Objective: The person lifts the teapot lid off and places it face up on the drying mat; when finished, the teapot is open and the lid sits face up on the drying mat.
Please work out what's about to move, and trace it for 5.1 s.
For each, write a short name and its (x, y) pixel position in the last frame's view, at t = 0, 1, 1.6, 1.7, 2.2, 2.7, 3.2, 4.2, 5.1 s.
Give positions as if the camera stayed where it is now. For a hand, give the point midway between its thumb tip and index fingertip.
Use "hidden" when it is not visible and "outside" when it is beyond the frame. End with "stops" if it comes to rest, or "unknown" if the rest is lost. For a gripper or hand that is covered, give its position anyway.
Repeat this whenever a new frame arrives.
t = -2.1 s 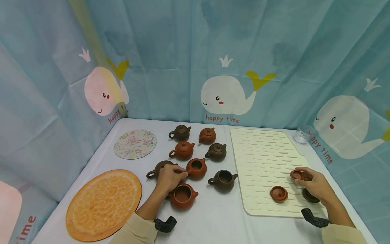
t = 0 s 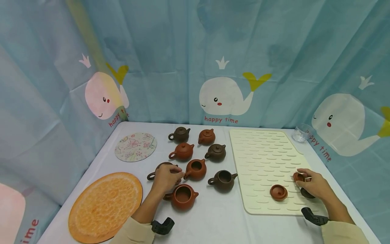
left hand: (178, 173) (178, 174) (175, 171) (173, 170) (158, 162) (150, 166) (147, 170) stops
right hand: (296, 177) (291, 176) (292, 171) (293, 170) (294, 161) (289, 156) (279, 155) (231, 148) (189, 151)

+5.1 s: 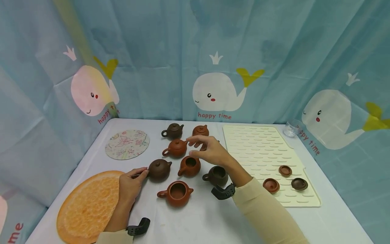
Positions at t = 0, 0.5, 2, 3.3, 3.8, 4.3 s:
wide dark brown teapot lid: (158, 165) (158, 165) (157, 164) (175, 153) (188, 149) (201, 152)
right hand: (184, 148) (166, 154) (151, 165) (174, 150) (187, 151) (197, 153)

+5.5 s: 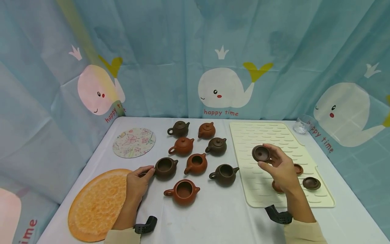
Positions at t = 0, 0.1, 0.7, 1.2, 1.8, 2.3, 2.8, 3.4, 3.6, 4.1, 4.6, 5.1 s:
wide dark brown teapot lid: (261, 154) (264, 154) (275, 159) (273, 165) (272, 168) stops
left hand: (148, 169) (149, 169) (148, 169) (148, 169) (148, 169) (144, 164) (147, 154) (173, 140) (182, 137) (195, 134) (203, 140) (205, 144)
right hand: (259, 155) (263, 155) (273, 159) (271, 166) (269, 167) (274, 160) (280, 148) (257, 136) (248, 135) (230, 133) (219, 137) (215, 141)

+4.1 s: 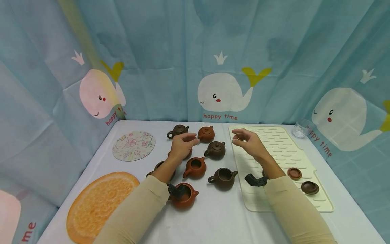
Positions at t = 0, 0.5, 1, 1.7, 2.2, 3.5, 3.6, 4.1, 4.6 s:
small dark brown teapot lid: (216, 146) (216, 146) (216, 146) (215, 145) (217, 144) (223, 142) (224, 141) (233, 139) (249, 137)
left hand: (194, 137) (202, 143) (204, 148) (206, 151) stops
right hand: (229, 136) (218, 140) (214, 144) (213, 145) (216, 143) (222, 138) (221, 138) (229, 138) (245, 137)

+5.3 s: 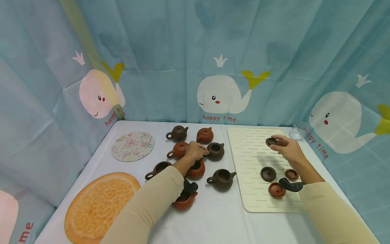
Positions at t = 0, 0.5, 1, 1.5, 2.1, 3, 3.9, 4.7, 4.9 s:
small dark brown teapot lid: (272, 142) (285, 148) (288, 156) (286, 160) stops
left hand: (205, 153) (205, 152) (204, 153) (204, 153) (205, 152) (195, 142) (168, 144) (167, 152) (167, 153)
right hand: (269, 141) (282, 148) (285, 155) (285, 160) (286, 160) (289, 150) (270, 144) (232, 140) (224, 140)

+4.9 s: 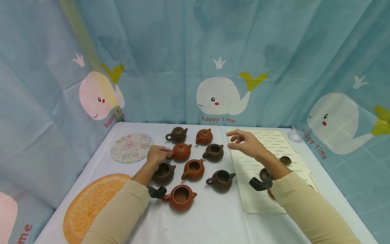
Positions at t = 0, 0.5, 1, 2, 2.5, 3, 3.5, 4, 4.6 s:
right hand: (223, 141) (206, 140) (190, 142) (177, 145) (175, 147) (177, 144) (181, 143) (180, 138) (179, 141)

